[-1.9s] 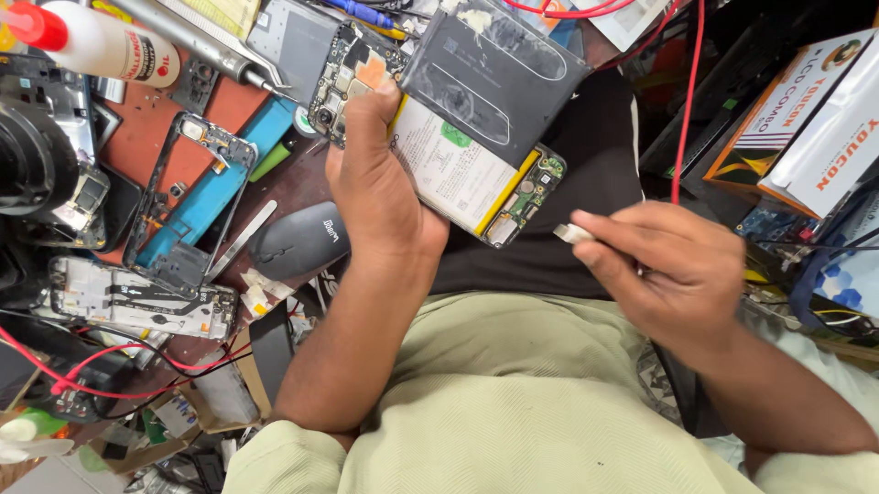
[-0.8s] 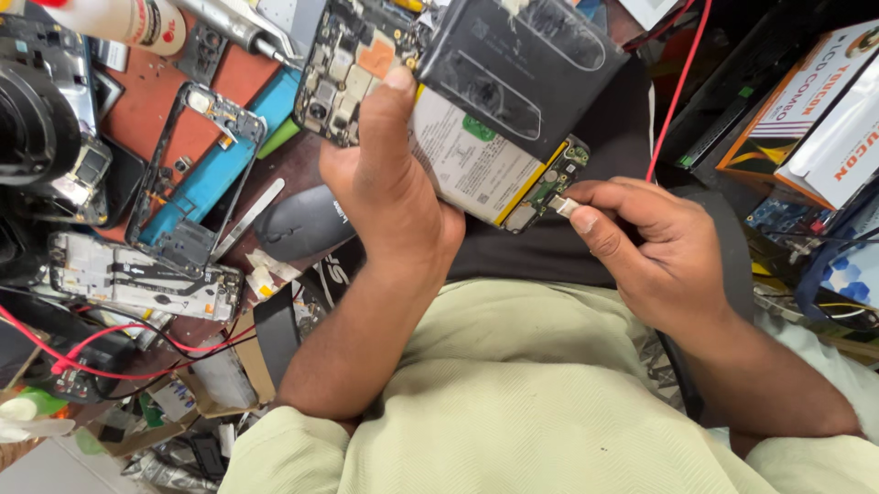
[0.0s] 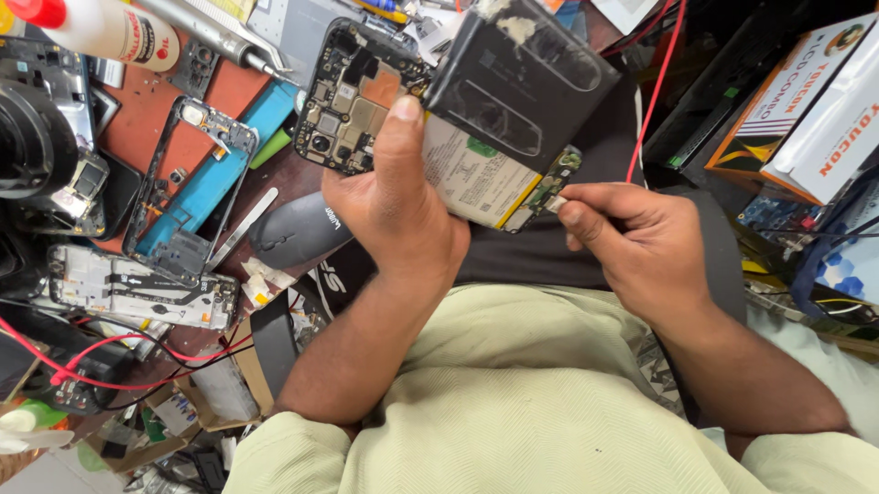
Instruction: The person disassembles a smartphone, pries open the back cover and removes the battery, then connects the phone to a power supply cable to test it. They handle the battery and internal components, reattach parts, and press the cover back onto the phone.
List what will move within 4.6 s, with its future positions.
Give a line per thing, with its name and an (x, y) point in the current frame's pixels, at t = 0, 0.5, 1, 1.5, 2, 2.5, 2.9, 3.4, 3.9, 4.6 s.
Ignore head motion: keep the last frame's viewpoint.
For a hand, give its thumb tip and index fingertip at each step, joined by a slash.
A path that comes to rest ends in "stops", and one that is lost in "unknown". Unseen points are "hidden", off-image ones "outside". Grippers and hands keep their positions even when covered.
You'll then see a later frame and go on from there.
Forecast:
opened smartphone: (439, 137) (477, 129) (539, 85) (572, 115) (572, 137) (720, 194) outside (828, 140) (750, 90) (687, 112)
black phone battery: (522, 85) (540, 53) outside (724, 39) (703, 73) (782, 63) outside (812, 83) (712, 40) (651, 79)
red charging cable: (657, 93) (691, 73) stops
left hand: (402, 111)/(391, 81) (437, 91)/(419, 61) (499, 62)/(498, 37) (579, 113)/(581, 81) (558, 161)/(578, 104) (790, 268)/(729, 140) outside (561, 205)/(574, 202) (519, 273)/(512, 257) (510, 258)/(506, 240)
right hand: (567, 211)/(559, 198) (530, 208)/(585, 155) (565, 160)/(580, 116) (623, 137)/(633, 82) (601, 149)/(625, 105) (756, 156)/outside (861, 206)/outside (773, 169)/(820, 118) (708, 127)/(747, 69) (655, 158)/(671, 104)

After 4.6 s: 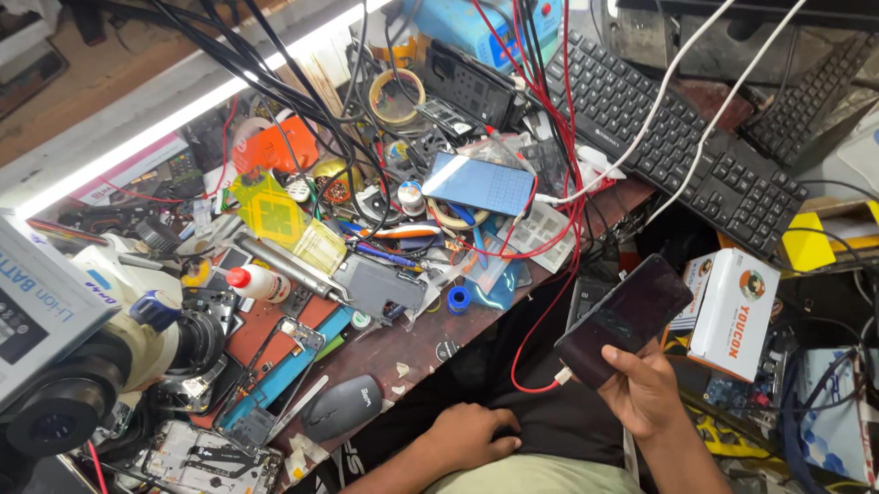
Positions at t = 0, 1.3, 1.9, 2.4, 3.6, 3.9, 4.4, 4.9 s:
opened smartphone: (622, 320) (486, 385) (507, 384) (517, 377) (505, 367) (507, 366) (521, 365) (527, 366)
black phone battery: (591, 299) (540, 355) (572, 387) (605, 372) (571, 340) (547, 348) hidden hidden
left hand: (516, 448)/(512, 431) (527, 401)/(509, 317) (525, 399)/(539, 346) (539, 389)/(544, 372) (484, 354)/(489, 337) (480, 355)/(487, 344) (490, 363)/(496, 348) (495, 366)/(500, 350)
right hand: (610, 353)/(611, 315) (530, 407)/(497, 363) (565, 460)/(590, 379) (593, 420)/(616, 366) (611, 410)/(623, 335) (591, 433)/(631, 339) (572, 439)/(566, 369) (574, 451)/(569, 368)

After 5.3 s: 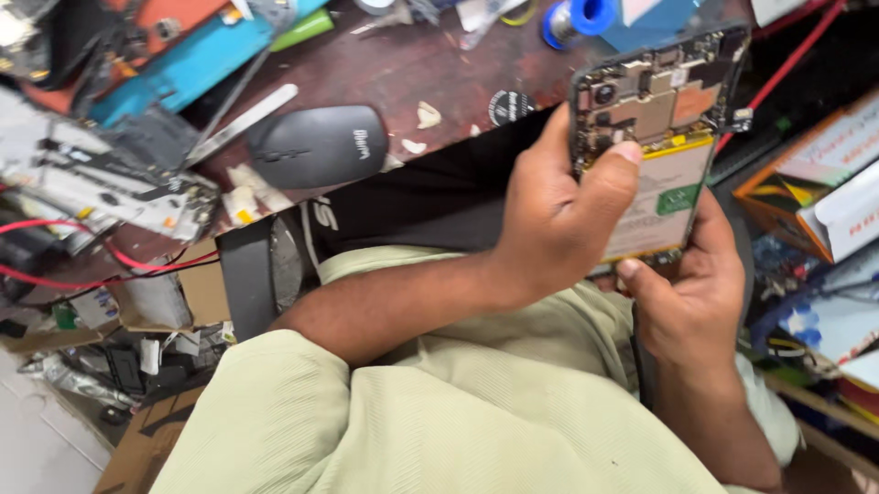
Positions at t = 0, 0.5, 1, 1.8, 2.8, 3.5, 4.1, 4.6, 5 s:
opened smartphone: (657, 158) (687, 117) (557, 170) (578, 127) (597, 177) (611, 161) (593, 168) stops
white phone battery: hidden hidden hidden (95, 168) (95, 168) (95, 168) (118, 111) (113, 102) (102, 137)
hollow black phone frame: (192, 75) (192, 75) (192, 75) (192, 75) (192, 75) (192, 75) (166, 67) (205, 149) (205, 149)
left hand: (625, 150)/(627, 128) (666, 133)/(652, 67) (523, 230)/(513, 175) (535, 213)/(532, 164) (545, 250)/(545, 201) (168, 153)/(57, 152) (116, 132)/(28, 140) (105, 115)/(38, 142) (31, 155)/(14, 194)
right hand: (625, 257)/(670, 177) (652, 239)/(683, 143) (561, 213)/(573, 189) (592, 168)/(600, 125) (612, 191)/(629, 160) (601, 185)/(607, 154) (577, 192)/(587, 158) stops

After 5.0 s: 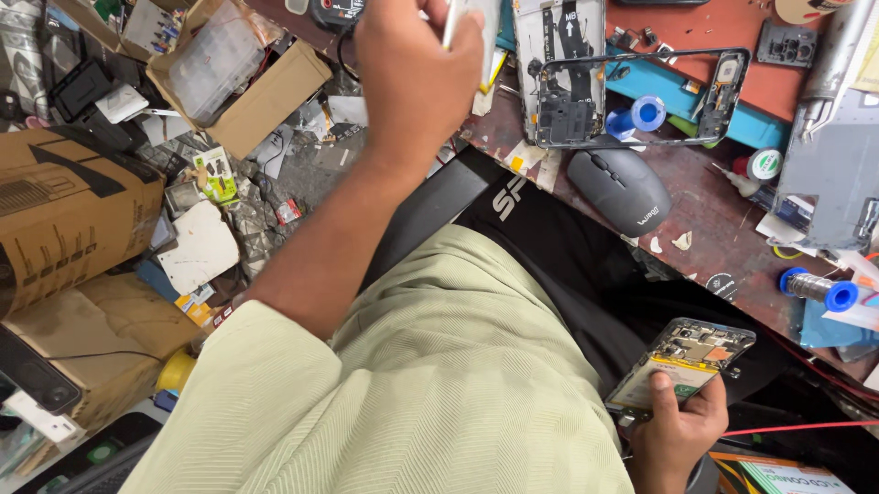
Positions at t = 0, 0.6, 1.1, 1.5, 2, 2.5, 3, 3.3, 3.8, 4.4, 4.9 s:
opened smartphone: (681, 368) (676, 391) (656, 424) (623, 412) (645, 401) (673, 375) stops
white phone battery: (470, 34) (469, 298) (547, 338) (564, 340) (619, 355) (594, 400) (594, 401) (605, 408) (572, 394) (578, 397) (574, 417)
left hand: (471, 13)/(434, 16) (482, 176)/(586, 220) (598, 211)/(698, 344) (640, 237)/(694, 338) (649, 312)/(643, 324) (630, 404)/(657, 370) (628, 406)/(652, 376) (629, 407)/(664, 383) (627, 406)/(656, 380) (625, 389)/(630, 370) (630, 375)/(624, 384)
right hand: (660, 372)/(675, 360) (652, 394)/(679, 378) (637, 434)/(664, 430) (604, 413)/(647, 403) (624, 397)/(660, 381) (638, 428)/(640, 418) (637, 416)/(654, 412) (650, 414)/(650, 413) (619, 407)/(623, 405) (603, 416)/(609, 404) (634, 425)/(630, 419)

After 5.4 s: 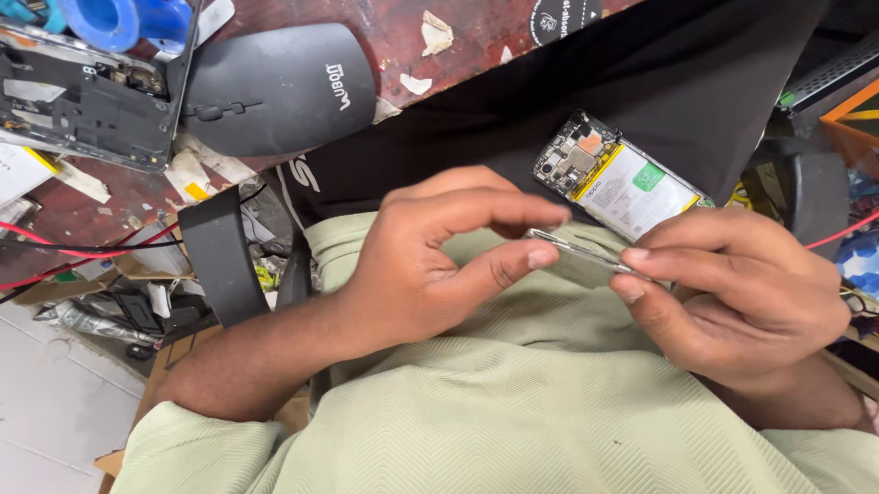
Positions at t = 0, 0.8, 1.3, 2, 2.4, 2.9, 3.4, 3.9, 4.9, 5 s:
white phone battery: (591, 261) (561, 263) outside (640, 208) (630, 203) (632, 200) stops
left hand: (540, 261)/(550, 218) (526, 231)/(535, 215) (579, 173)/(547, 89) (599, 160)/(609, 131) (598, 169)/(606, 145) (595, 175)/(602, 142) (592, 169)/(597, 141) (590, 169)/(592, 143) stops
right hand: (619, 271)/(646, 249) (603, 264)/(604, 209) outside (614, 246)/(622, 206) (606, 240)/(615, 202) (604, 236)/(614, 200) (614, 231)/(616, 194) (616, 229)/(627, 192) (615, 233)/(625, 189) (615, 237)/(627, 191)

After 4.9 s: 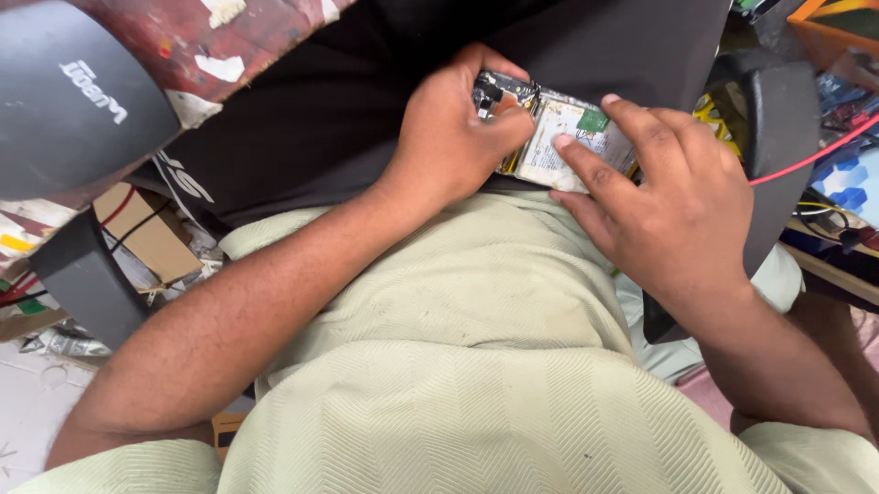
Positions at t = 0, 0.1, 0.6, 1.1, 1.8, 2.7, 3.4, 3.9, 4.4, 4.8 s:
opened smartphone: (543, 132) (540, 131) (510, 102) (510, 87) (501, 88) outside outside outside outside hidden
white phone battery: (574, 145) (571, 145) (539, 114) (533, 95) (521, 97) (603, 31) (562, 66) (612, 63) hidden hidden
left hand: (524, 116)/(515, 82) (520, 115)/(517, 83) (513, 61)/(513, 18) (525, 40)/(518, 13) (489, 32)/(508, 18) (529, 88)/outside (501, 174)/(518, 44) (542, 180)/outside unknown
right hand: (558, 192)/(558, 141) (559, 196)/(563, 142) (541, 156)/(530, 96) (528, 96)/(489, 48) (503, 145)/(485, 53) (543, 115)/outside (504, 132)/outside (547, 150)/outside (818, 200)/outside outside

